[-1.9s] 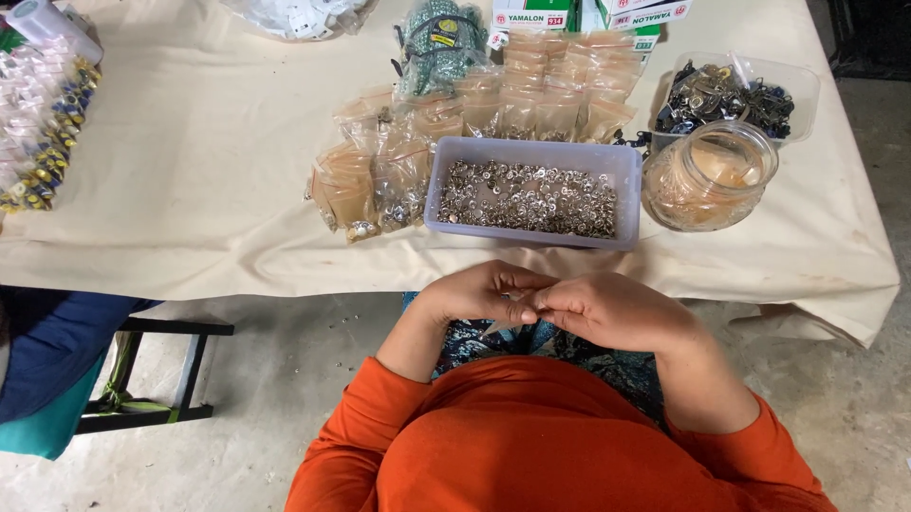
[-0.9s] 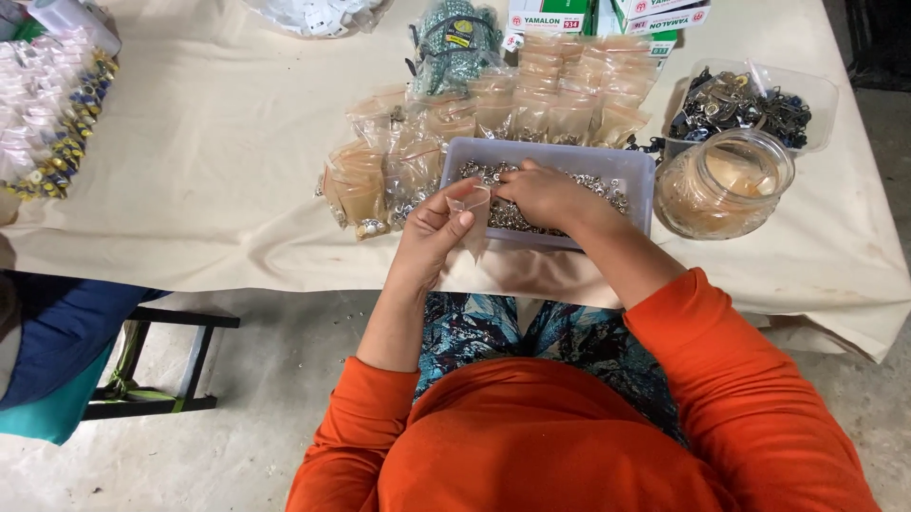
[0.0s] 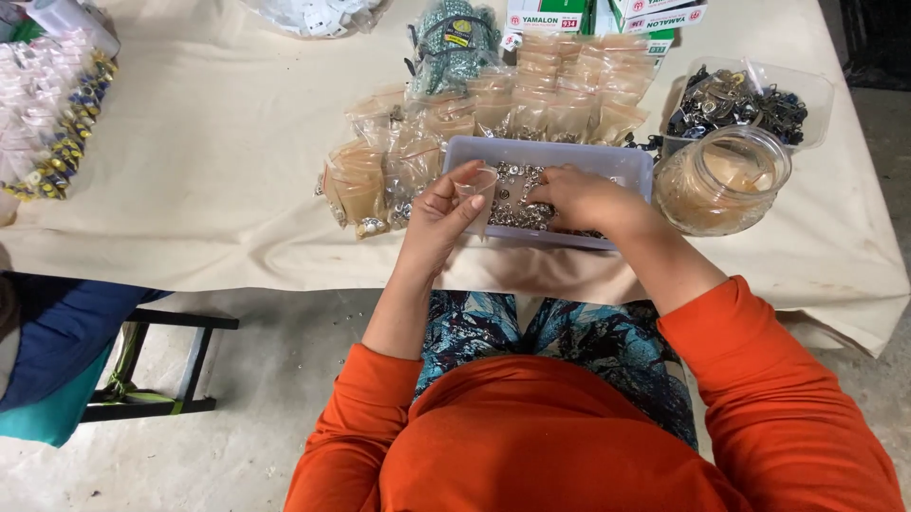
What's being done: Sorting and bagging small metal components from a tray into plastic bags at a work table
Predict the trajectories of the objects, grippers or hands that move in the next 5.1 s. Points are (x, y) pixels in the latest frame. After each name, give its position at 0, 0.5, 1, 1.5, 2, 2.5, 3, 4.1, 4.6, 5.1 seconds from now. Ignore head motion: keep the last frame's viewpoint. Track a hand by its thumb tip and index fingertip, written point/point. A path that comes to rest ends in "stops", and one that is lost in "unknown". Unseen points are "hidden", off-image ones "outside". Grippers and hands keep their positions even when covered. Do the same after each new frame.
small clear zip bag: (477, 199) (498, 177) (516, 184) (516, 182) (515, 184) (508, 179) (509, 180) (517, 181) (505, 177) (497, 173)
small silver metal component: hidden hidden (554, 147) (529, 153) (521, 163) hidden hidden hidden hidden hidden
small silver metal component: hidden hidden hidden hidden hidden hidden (554, 191) (530, 155) hidden hidden
left hand: (484, 199)/(475, 161) (516, 189)/(497, 145) (532, 197)/(521, 160) (532, 198)/(520, 163) (532, 198)/(520, 164) (528, 189)/(515, 155) (528, 190)/(516, 157) (532, 195)/(520, 161) (525, 187)/(511, 151) (511, 181)/(495, 147)
right hand: (553, 227)/(531, 203) (573, 217)/(564, 191) (561, 152)/(552, 144) (540, 155)/(531, 146) (530, 163)/(522, 156) (550, 230)/(535, 190) (558, 191)/(556, 192) (538, 160)/(534, 148) (554, 164)/(543, 158) (544, 209)/(540, 200)

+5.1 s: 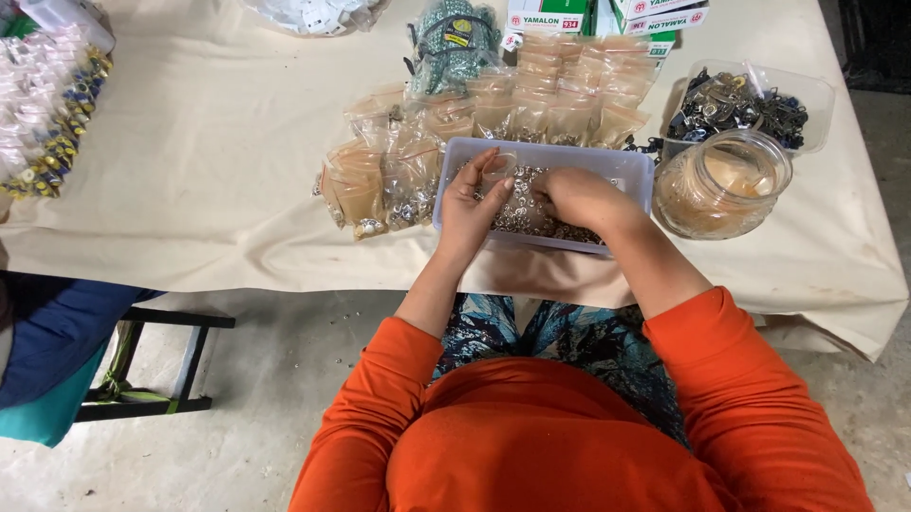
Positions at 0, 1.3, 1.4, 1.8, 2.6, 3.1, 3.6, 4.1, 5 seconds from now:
left hand: (511, 183)/(495, 149) (527, 194)/(516, 159) (528, 193)/(517, 160) (531, 193)/(520, 159) (521, 187)/(509, 151) (525, 187)/(512, 152) (522, 188)/(511, 152) (524, 186)/(511, 151) (528, 194)/(517, 161)
right hand: (544, 211)/(540, 202) (539, 163)/(533, 148) (538, 165)/(533, 150) (525, 161)/(522, 148) (548, 192)/(551, 180) (594, 231)/(576, 204) (574, 234)/(595, 242) (541, 228)/(546, 237) (558, 176)/(555, 158)

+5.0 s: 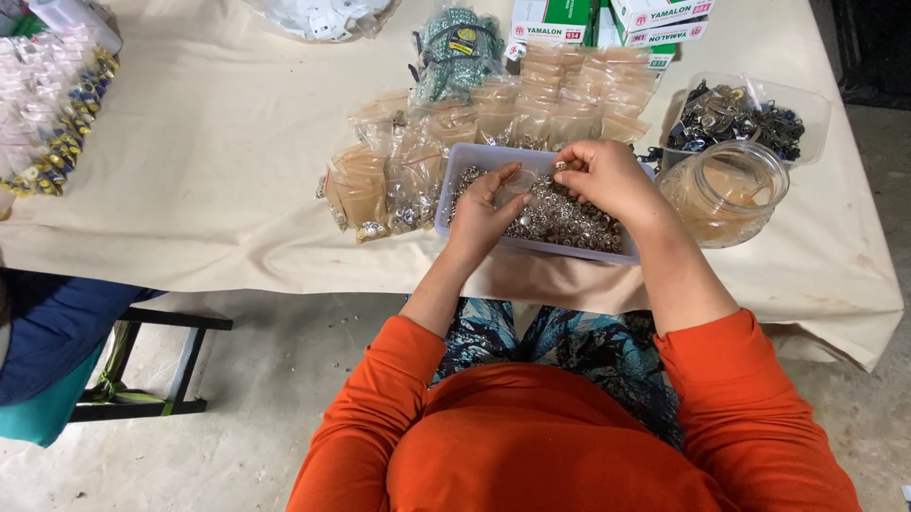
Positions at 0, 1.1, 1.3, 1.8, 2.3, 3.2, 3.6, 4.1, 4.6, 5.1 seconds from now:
small silver metal component: (561, 165) (535, 158) (534, 155) hidden hidden hidden hidden hidden hidden hidden
small silver metal component: hidden hidden hidden hidden (555, 194) (523, 165) (517, 172) hidden hidden hidden
right hand: (560, 182)/(557, 164) (539, 168)/(534, 156) (539, 163)/(533, 150) (566, 199)/(564, 192) (563, 189)/(558, 189) (533, 167)/(522, 159) (529, 170)/(519, 164) (555, 226)/(546, 211) (553, 166)/(545, 156) (538, 167)/(529, 155)

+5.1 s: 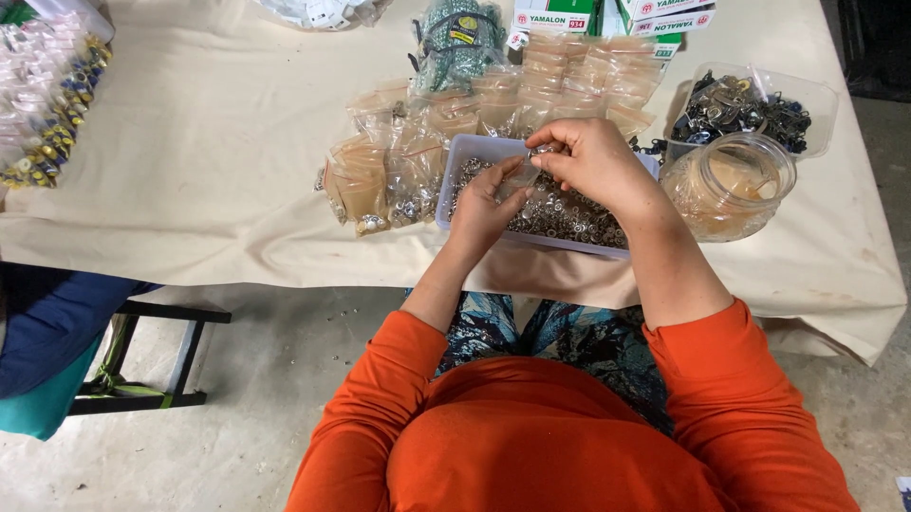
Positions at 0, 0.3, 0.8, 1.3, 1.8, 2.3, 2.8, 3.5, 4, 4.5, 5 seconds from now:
small clear zip bag: (518, 178) (518, 178) (522, 180) (541, 192) (518, 260) (404, 202) (397, 199) (399, 197) (400, 202) stops
small clear zip bag: hidden hidden hidden hidden hidden hidden hidden hidden (747, 170) (573, 200) (541, 226)
bunch of empty amber zip bags: hidden hidden hidden hidden hidden hidden hidden hidden (743, 171) (616, 199) (587, 229)
left hand: (531, 192)/(522, 159) (532, 192)/(523, 159) (522, 187)/(517, 145) (548, 211)/(550, 181) (520, 272)/(526, 253) (410, 210)/(402, 208) (399, 212)/(349, 171) (398, 205)/(342, 174) (388, 200)/(333, 182) (552, 235)/(539, 186) (549, 241)/(540, 243)
right hand: (541, 160)/(531, 148) (538, 161)/(529, 155) (547, 171)/(539, 149) (541, 180)/(561, 178) (529, 258)/(530, 252) (558, 274)/(550, 257) (594, 262)/(583, 246) (747, 180)/(707, 185) (779, 157)/(765, 153) (626, 191)/(620, 183) (564, 242)/(577, 190)

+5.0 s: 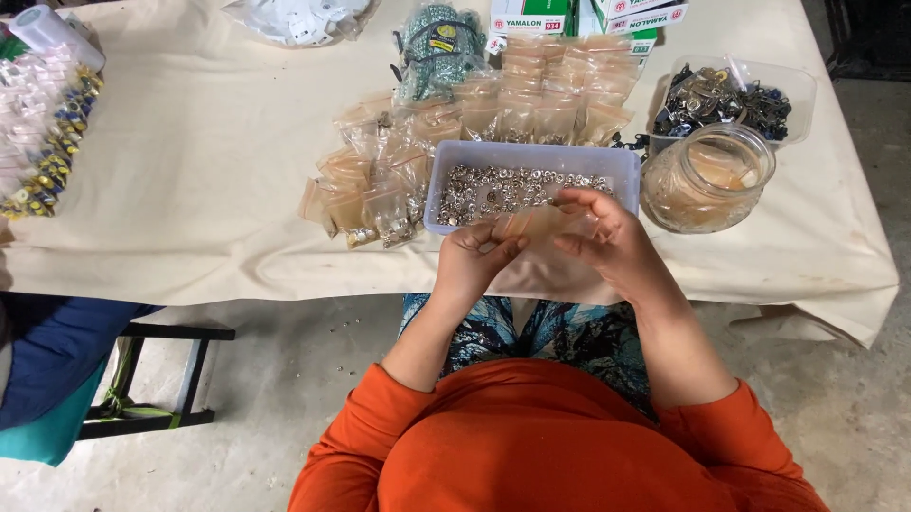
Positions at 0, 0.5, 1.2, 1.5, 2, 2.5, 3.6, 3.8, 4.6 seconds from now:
small clear zip bag: (524, 228) (511, 222) (489, 226) (515, 243) (521, 260) (525, 258) (515, 282) (524, 299) (530, 325)
bunch of empty amber zip bags: (567, 228) (561, 220) (713, 165) stops
left hand: (533, 242)/(524, 244) (510, 227)/(526, 213) (479, 226)/(484, 222) (497, 239)/(511, 221) (523, 249)/(523, 244) (514, 247)/(501, 199) (536, 298)/(551, 267) (536, 319)/(551, 288) (527, 352)/(551, 310)
right hand: (545, 242)/(557, 190) (574, 216)/(579, 211) (716, 148)/(728, 126) (686, 153)/(722, 104) (536, 249)/(524, 242) (542, 243)/(547, 244) (518, 301)/(512, 299) (533, 319)/(547, 330) (513, 205)/(493, 201)

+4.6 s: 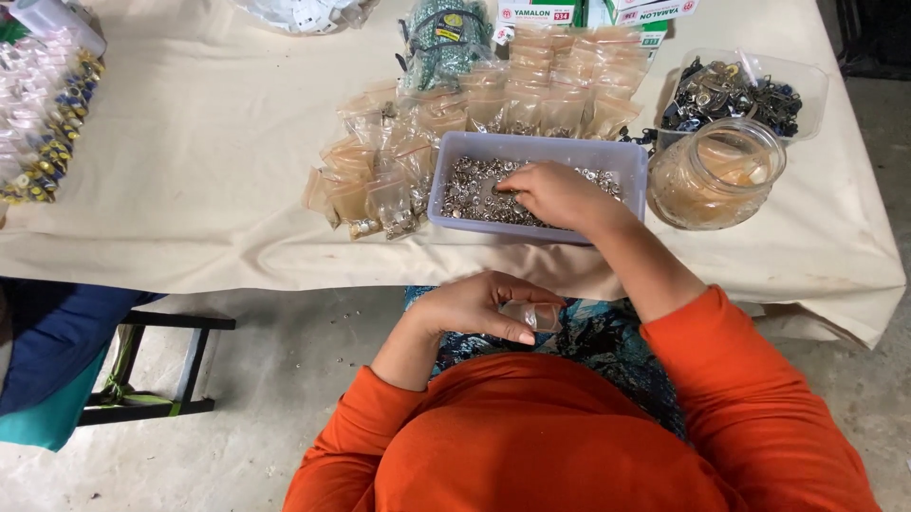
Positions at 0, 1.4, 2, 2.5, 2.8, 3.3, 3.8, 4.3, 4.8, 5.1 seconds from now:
small clear zip bag: (535, 317) (509, 181) (508, 181) (462, 158) (446, 154) (469, 165) (502, 184) stops
small silver metal component: hidden hidden hidden hidden hidden hidden (563, 166) (498, 164) hidden hidden
left hand: (532, 344)/(556, 303) (526, 197)/(509, 154) (523, 195)/(508, 155) (481, 169)/(454, 122) (467, 164)/(437, 119) (486, 177)/(463, 137) (521, 199)/(505, 158) stops
right hand: (519, 197)/(499, 192) (541, 157)/(531, 148) (534, 165)/(526, 149) (519, 195)/(511, 202) (463, 213)/(454, 213) (544, 185)/(545, 177) (569, 171)/(564, 166) (505, 164)/(499, 160) (557, 188)/(565, 167) (564, 203)/(570, 180)

